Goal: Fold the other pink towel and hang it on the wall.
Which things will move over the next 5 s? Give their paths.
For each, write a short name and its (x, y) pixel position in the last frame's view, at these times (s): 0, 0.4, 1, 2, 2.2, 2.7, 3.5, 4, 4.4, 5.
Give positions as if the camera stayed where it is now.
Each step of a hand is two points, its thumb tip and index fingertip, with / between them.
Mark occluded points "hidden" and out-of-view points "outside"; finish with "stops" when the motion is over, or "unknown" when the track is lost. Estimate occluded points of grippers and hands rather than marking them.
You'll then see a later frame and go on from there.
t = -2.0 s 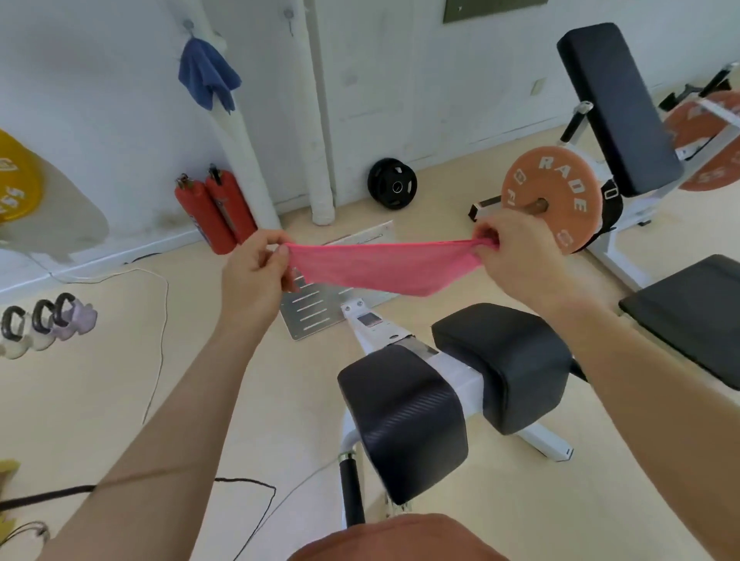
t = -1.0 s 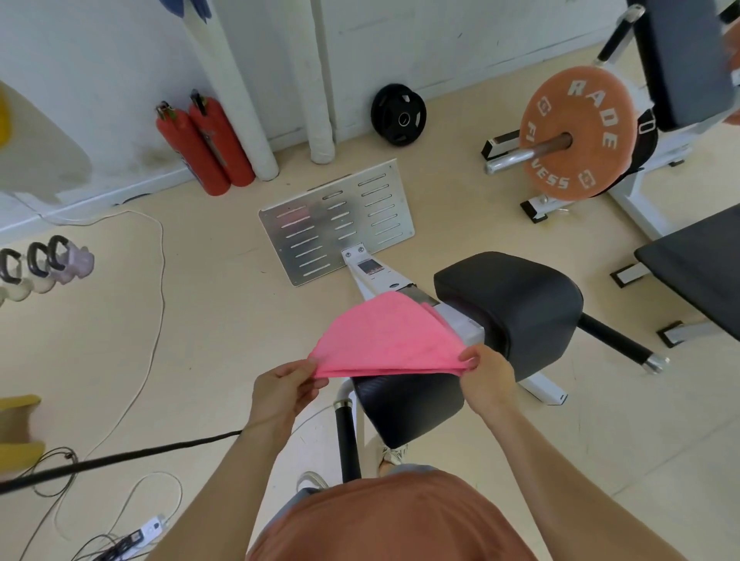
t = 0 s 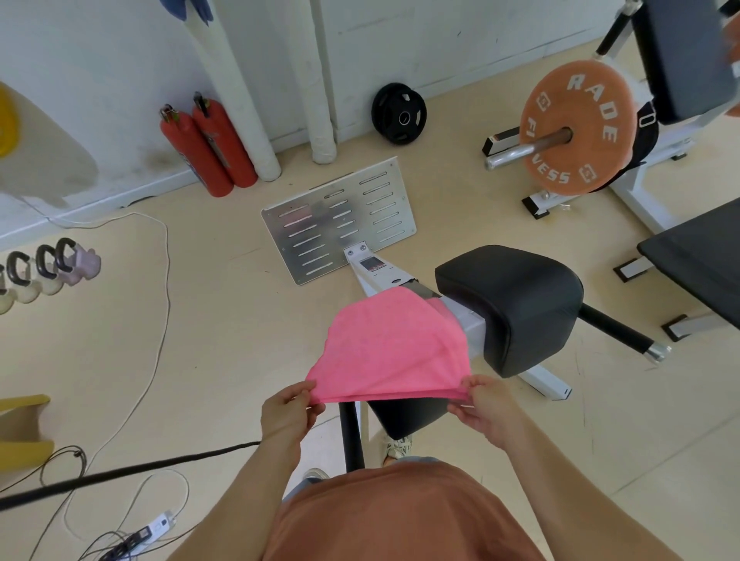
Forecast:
pink towel: (394, 350) (392, 352) (420, 336) (373, 312) (372, 310) (357, 282) (354, 285) (349, 276) (353, 286) (360, 290)
left hand: (305, 399)/(315, 387) (312, 407)/(319, 383) (360, 362)/(382, 364) (386, 247)/(402, 209) (397, 264)/(409, 204) (334, 202)/(343, 183) (321, 213)/(331, 191) (319, 215)/(330, 202) (313, 215)/(323, 207) (322, 237)/(332, 226)
right hand: (470, 401)/(459, 387) (455, 396)/(458, 386) (476, 309)/(483, 293) (387, 249)/(410, 236) (395, 252)/(411, 253) (458, 295)/(459, 298) (426, 244)/(435, 268) (408, 276)/(449, 264) (396, 240)/(460, 241) (426, 263)/(464, 264)

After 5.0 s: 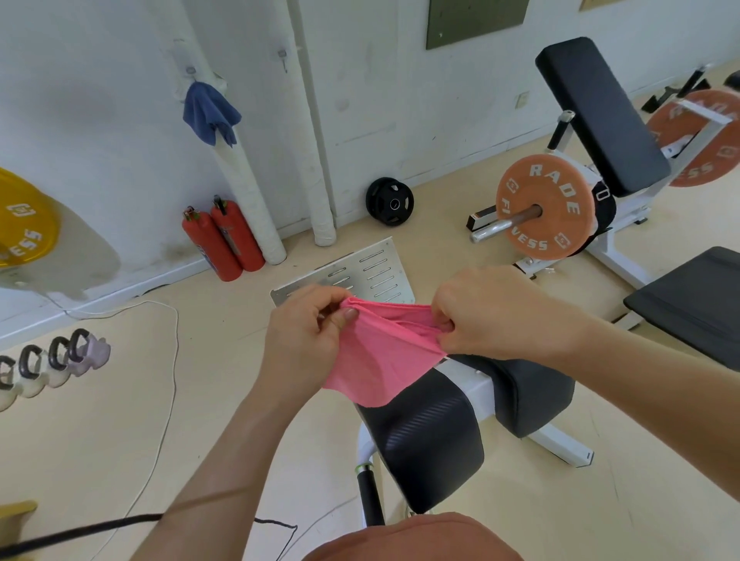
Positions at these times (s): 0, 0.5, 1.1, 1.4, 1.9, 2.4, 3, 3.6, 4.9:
pink towel: (384, 347) (382, 348) (392, 359) (373, 288) (411, 410) (410, 417) (435, 424) (419, 410) (406, 424)
left hand: (351, 306)/(357, 298) (329, 305)/(339, 298) (337, 304)/(347, 296) (335, 308)/(341, 298) (421, 471)/(424, 469) (427, 467)/(441, 469) (424, 462)/(455, 416) (445, 452)/(444, 435) (392, 388)/(383, 394)
right hand: (435, 322)/(465, 320) (422, 324)/(425, 332) (432, 313)/(437, 301) (433, 289)/(434, 290) (478, 445)/(491, 451) (448, 469)/(449, 456) (495, 484)/(491, 471) (479, 467)/(458, 407) (428, 411)/(457, 412)

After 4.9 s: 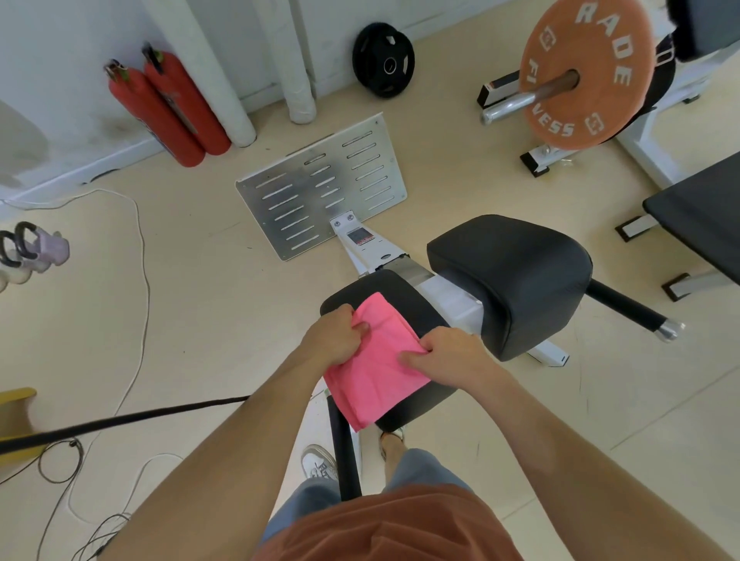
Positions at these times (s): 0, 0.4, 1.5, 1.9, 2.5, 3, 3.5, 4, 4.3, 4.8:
pink towel: (377, 362) (377, 368) (299, 351) (118, 358) outside outside outside outside outside outside
left hand: (363, 320)/(353, 326) (368, 334)/(356, 325) (277, 368)/(259, 334) outside outside outside outside outside outside outside
right hand: (404, 350)/(437, 355) (413, 372)/(437, 369) (384, 336)/(488, 298) (214, 288)/(212, 230) outside outside outside outside outside outside

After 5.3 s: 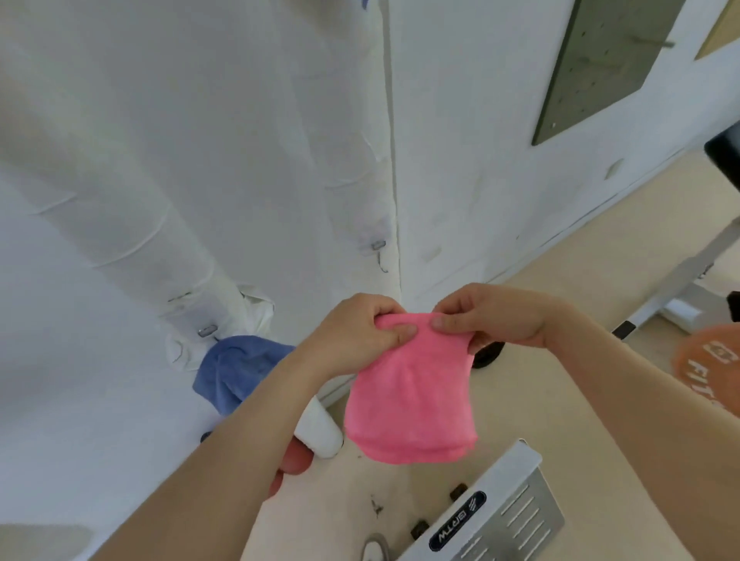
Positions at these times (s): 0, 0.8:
pink towel: (410, 387) (384, 284)
left hand: (416, 324)/(415, 327) (364, 280)/(375, 268)
right hand: (427, 324)/(428, 342) (397, 257)/(397, 252)

